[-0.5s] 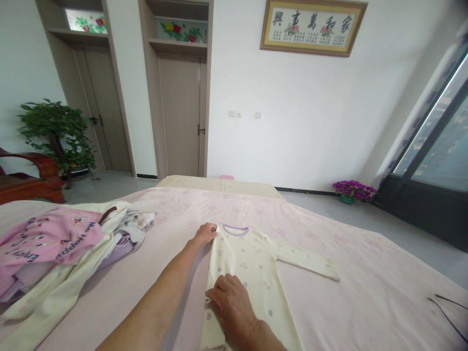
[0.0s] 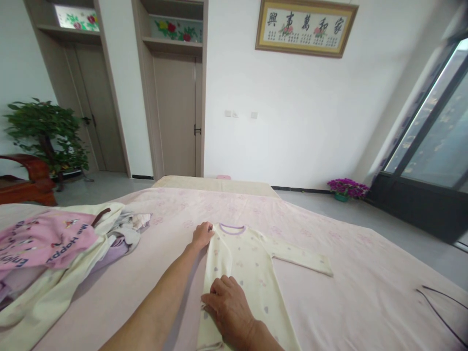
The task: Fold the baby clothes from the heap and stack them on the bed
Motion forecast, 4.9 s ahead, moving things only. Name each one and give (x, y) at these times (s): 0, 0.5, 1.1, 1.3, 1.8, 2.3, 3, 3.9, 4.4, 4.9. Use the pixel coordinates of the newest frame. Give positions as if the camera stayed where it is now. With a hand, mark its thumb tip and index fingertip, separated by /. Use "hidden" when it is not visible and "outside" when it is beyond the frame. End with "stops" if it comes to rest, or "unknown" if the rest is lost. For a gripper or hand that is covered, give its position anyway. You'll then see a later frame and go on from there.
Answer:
cream patterned baby shirt with purple collar: (240, 275) (243, 278) (241, 283) (243, 285) (243, 281) (237, 276) (246, 281) (233, 278) stops
left hand: (211, 232)/(212, 229) (229, 245)/(225, 233) (224, 238)/(217, 226) (225, 244)/(218, 229) (247, 319)/(245, 285) outside (242, 239)/(242, 240) (228, 202)/(226, 202) (231, 216)/(229, 219) (255, 283)/(264, 283)
right hand: (205, 307)/(206, 306) (206, 314)/(210, 316) outside/(200, 330) outside/(211, 339) outside/(267, 343) (330, 264)/(331, 256) (275, 241)/(266, 235) (274, 314)/(264, 283) (263, 313)/(253, 287) (253, 230)/(252, 227)

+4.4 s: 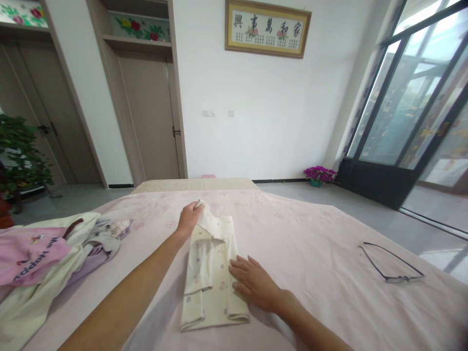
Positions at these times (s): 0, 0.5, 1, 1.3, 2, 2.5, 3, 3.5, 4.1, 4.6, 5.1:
left hand: (206, 208)/(204, 211) (229, 260)/(237, 259) (235, 277)/(239, 278) (232, 285)/(239, 285) (205, 302)/(212, 280) (190, 314)/(201, 301) (184, 312)/(191, 312) (193, 313)/(195, 316) (187, 294)/(190, 299) (188, 291)/(192, 295) (199, 306)/(204, 281)
right hand: (236, 283)/(229, 265) (230, 219)/(229, 217) (230, 224)/(229, 218) (230, 226)/(229, 219) (224, 281)/(217, 260) (232, 301)/(224, 283) (237, 301)/(233, 303) (232, 305)/(233, 311) (234, 290)/(233, 295) (235, 291)/(234, 296) (234, 299)/(227, 296)

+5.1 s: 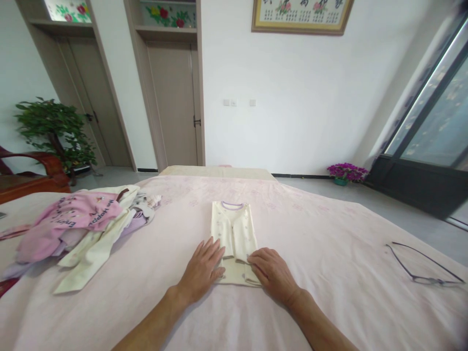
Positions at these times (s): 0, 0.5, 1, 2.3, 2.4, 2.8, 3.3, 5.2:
left hand: (223, 267)/(226, 249) (205, 259)/(213, 256) (210, 258)/(217, 257) (208, 243)/(204, 253) (207, 245)/(203, 253) (209, 249)/(216, 240) (203, 263)/(217, 240) (212, 228)/(207, 223)
right hand: (254, 265)/(247, 263) (266, 263)/(255, 256) (256, 263)/(248, 258) (251, 240)/(249, 245) (252, 240)/(249, 239) (251, 245)/(245, 236) (260, 264)/(243, 244) (249, 231)/(252, 228)

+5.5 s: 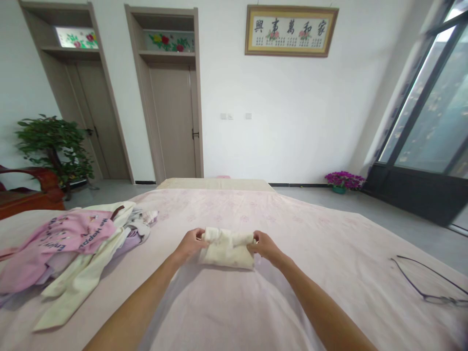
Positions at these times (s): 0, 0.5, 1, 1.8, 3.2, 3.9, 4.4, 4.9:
cream patterned baby shirt with purple collar: (227, 248) (229, 261) (228, 261) (228, 262) (270, 224) (287, 213) (287, 214) (285, 216)
left hand: (207, 244)/(208, 238) (193, 266)/(203, 263) (204, 257)/(201, 260) (204, 267)/(201, 261) (217, 256)/(216, 250) (218, 261)/(222, 257) (219, 262)/(222, 260) (219, 262)/(223, 262)
right hand: (252, 248)/(252, 243) (269, 267)/(260, 260) (253, 255)/(257, 253) (251, 264)/(256, 255) (278, 218)/(278, 217) (293, 211)/(296, 209) (282, 223)/(282, 217) (284, 225)/(283, 216)

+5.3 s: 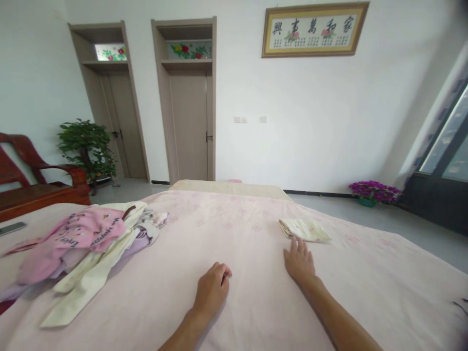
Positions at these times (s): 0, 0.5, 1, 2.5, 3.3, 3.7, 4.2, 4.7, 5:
pink baby shirt with cream sleeves: (77, 237) (77, 237) (82, 237) (199, 286) (202, 288) (221, 288) (222, 306) (216, 298) (195, 299)
left hand: (223, 279)/(231, 278) (183, 258)/(189, 252) (104, 245)/(100, 243) (182, 279)/(183, 285) (188, 278)/(187, 279) (173, 277)/(175, 277) (195, 281)/(202, 275) (202, 261)/(204, 251) (237, 333)/(237, 301)
right hand: (289, 251)/(295, 240) (265, 288)/(265, 269) (264, 285)/(266, 267) (238, 298)/(234, 284) (248, 293)/(241, 279) (277, 271)/(275, 248) (262, 295)/(254, 271) (254, 286)/(255, 285) (223, 300)/(221, 288)

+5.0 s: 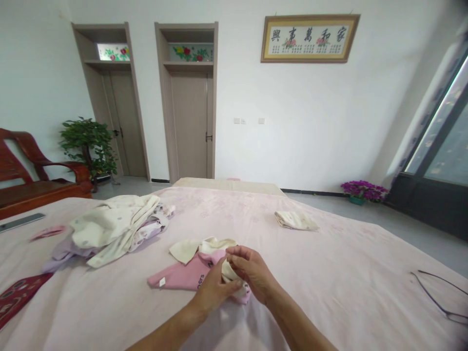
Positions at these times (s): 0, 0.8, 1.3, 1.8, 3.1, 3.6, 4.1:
pink baby shirt with cream sleeves: (205, 270) (202, 273) (235, 250) (235, 260) (232, 270) (233, 262) (234, 264)
left hand: (242, 278)/(240, 264) (200, 217)/(200, 227) (202, 214)/(197, 219) (209, 223)/(213, 235) (206, 218)/(204, 222) (225, 220)/(230, 216) (255, 239)/(253, 228)
right hand: (232, 255)/(229, 252) (233, 255)/(229, 258) (261, 220)/(261, 222) (278, 229)/(278, 238) (268, 226)/(271, 232) (260, 219)/(265, 226) (283, 235)/(284, 237)

